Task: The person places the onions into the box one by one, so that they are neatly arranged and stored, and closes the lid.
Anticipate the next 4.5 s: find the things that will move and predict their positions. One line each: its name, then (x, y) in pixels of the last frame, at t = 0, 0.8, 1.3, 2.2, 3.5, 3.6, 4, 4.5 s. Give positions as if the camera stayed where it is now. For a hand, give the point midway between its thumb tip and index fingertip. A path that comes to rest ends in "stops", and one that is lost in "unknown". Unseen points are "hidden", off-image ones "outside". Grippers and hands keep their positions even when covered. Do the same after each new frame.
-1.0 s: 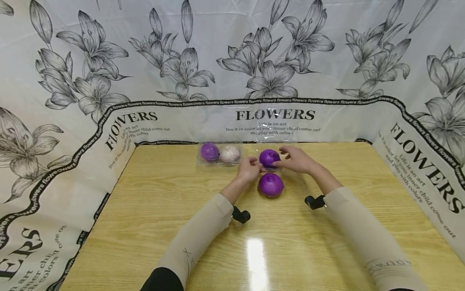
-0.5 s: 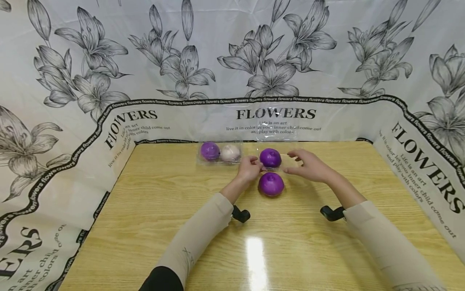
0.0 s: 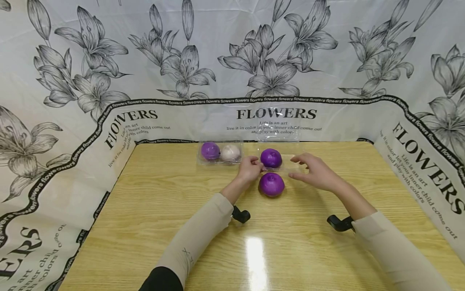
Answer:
large purple onion: (272, 185) (272, 185) (271, 185) (276, 183) (293, 165) (295, 165) (295, 159) (293, 156)
right hand: (296, 167) (284, 182) (277, 182) (281, 182) (299, 165) (300, 163) (301, 158) (299, 155)

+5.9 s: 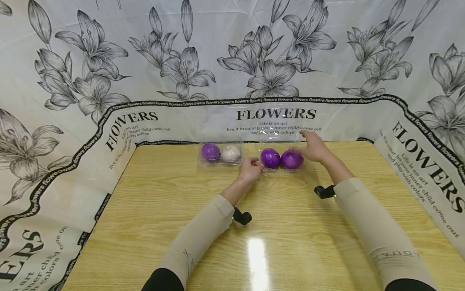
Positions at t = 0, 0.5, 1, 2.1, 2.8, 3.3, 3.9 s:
right hand: (302, 139) (306, 125) (309, 122) (312, 136) (314, 152) (312, 153) (312, 157)

